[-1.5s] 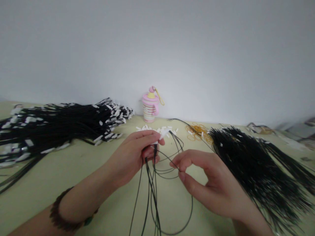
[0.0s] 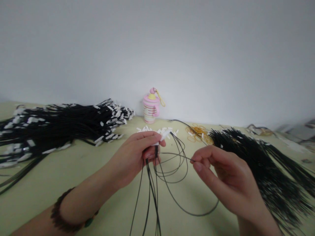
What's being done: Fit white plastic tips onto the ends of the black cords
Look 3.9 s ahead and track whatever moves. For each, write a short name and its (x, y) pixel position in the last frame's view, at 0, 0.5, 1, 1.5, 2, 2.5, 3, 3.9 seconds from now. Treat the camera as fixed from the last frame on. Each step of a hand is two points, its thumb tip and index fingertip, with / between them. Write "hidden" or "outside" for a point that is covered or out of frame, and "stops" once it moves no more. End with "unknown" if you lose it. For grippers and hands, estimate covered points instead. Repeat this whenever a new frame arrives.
left hand: (162, 135)/(163, 145) (163, 134)/(166, 144) (164, 136)/(166, 146) (166, 138)/(167, 149) (166, 138)/(167, 148) (166, 137)/(168, 147) (168, 140)/(169, 150) (157, 132)/(161, 140)
right hand: (194, 164)/(194, 165) (202, 162)/(201, 163) (198, 166)/(197, 167) (193, 168)/(193, 171) (192, 167)/(191, 171) (193, 169)/(193, 174) (187, 172)/(188, 177) (232, 135)/(226, 155)

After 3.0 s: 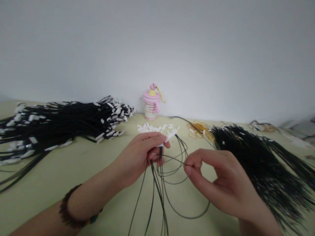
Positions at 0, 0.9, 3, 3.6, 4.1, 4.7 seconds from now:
black cord bundle with white plastic connectors: (161, 152) (153, 144) (115, 117) (160, 150) (165, 180) (159, 185)
left hand: (168, 137)/(169, 147) (157, 128)/(161, 137) (119, 101)/(119, 107) (165, 142)/(161, 146) (171, 167)/(167, 171) (166, 174)/(163, 183)
right hand: (188, 169)/(189, 174) (235, 132)/(228, 152) (230, 121)/(224, 119) (201, 153)/(195, 156) (181, 176)/(181, 179) (174, 180)/(173, 186)

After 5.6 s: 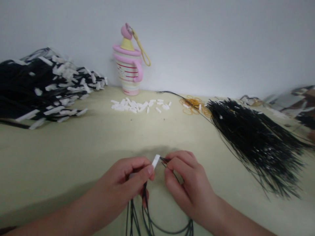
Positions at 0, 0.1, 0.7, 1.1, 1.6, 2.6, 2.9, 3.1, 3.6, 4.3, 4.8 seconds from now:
black cord bundle with white plastic connectors: (145, 187) (145, 188) (146, 190) (145, 193) (146, 195) (128, 149) (102, 149) (122, 183) (124, 175) (141, 189) (134, 185)
left hand: (156, 168)/(150, 185) (156, 168)/(150, 186) (159, 171)/(151, 188) (162, 174)/(154, 192) (160, 177)/(152, 195) (129, 138)/(132, 142) (113, 133)/(115, 146) (133, 164)/(130, 185) (132, 154)/(135, 165) (152, 172)/(146, 188) (146, 164)/(137, 181)
right hand: (168, 171)/(168, 180) (167, 171)/(167, 181) (167, 176)/(166, 182) (167, 180)/(166, 186) (166, 183)/(163, 181) (169, 161)/(168, 163) (166, 169)/(167, 167) (176, 155)/(180, 147) outside/(142, 212) (234, 116)/(226, 114) (185, 195)/(204, 212)

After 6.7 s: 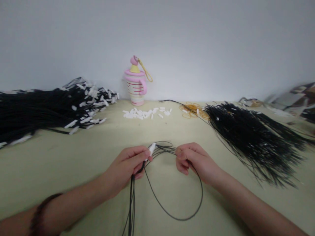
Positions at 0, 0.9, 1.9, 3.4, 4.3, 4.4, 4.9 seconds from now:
black cord bundle with white plastic connectors: (144, 165) (145, 166) (151, 177) (135, 148) (131, 138) (130, 135) (140, 151)
left hand: (153, 152)/(152, 162) (154, 153)/(152, 164) (160, 171)/(151, 185) (141, 139)/(140, 141) (134, 127)/(137, 131) (131, 124)/(135, 129) (144, 141)/(144, 149)
right hand: (179, 157)/(189, 166) (171, 159)/(173, 165) (168, 174)/(172, 184) (169, 162)/(166, 168) (162, 171)/(162, 185) (163, 169)/(163, 182) (161, 181)/(162, 184)

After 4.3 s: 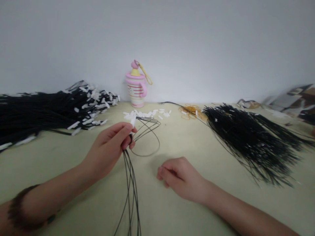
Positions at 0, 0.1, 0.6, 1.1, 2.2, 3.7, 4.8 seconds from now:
black cord bundle with white plastic connectors: (131, 138) (130, 135) (140, 151) (138, 155) (142, 146) (153, 159) (151, 159)
left hand: (134, 127)/(137, 131) (132, 125)/(135, 130) (143, 142)/(143, 149) (144, 148)/(144, 155) (148, 142)/(146, 148) (153, 154)/(148, 164) (153, 151)/(146, 163)
right hand: (161, 170)/(161, 184) (162, 168)/(162, 181) (159, 180)/(160, 183) (155, 168)/(155, 167) (147, 170)/(148, 172) (154, 177)/(151, 180) (156, 173)/(149, 174)

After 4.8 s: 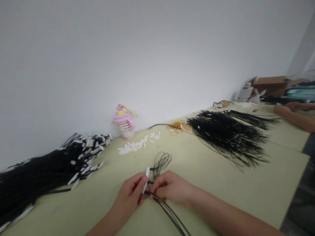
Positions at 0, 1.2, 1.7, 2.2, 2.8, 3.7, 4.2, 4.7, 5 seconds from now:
black cord bundle with white plastic connectors: (150, 183) (151, 182) (152, 183) (147, 177) (146, 177) (149, 179) stops
left hand: (150, 175)/(147, 189) (150, 177)/(148, 189) (151, 178)/(149, 188) (144, 171)/(145, 180) (144, 171)/(145, 178) (149, 174)/(145, 187) (149, 174)/(147, 186) (149, 175)/(148, 188) (149, 176)/(150, 185)
right hand: (157, 195)/(151, 198) (163, 176)/(159, 174) (191, 134)/(189, 134) (171, 148)/(168, 153) (200, 126)/(198, 126) (157, 179)/(156, 186) stops

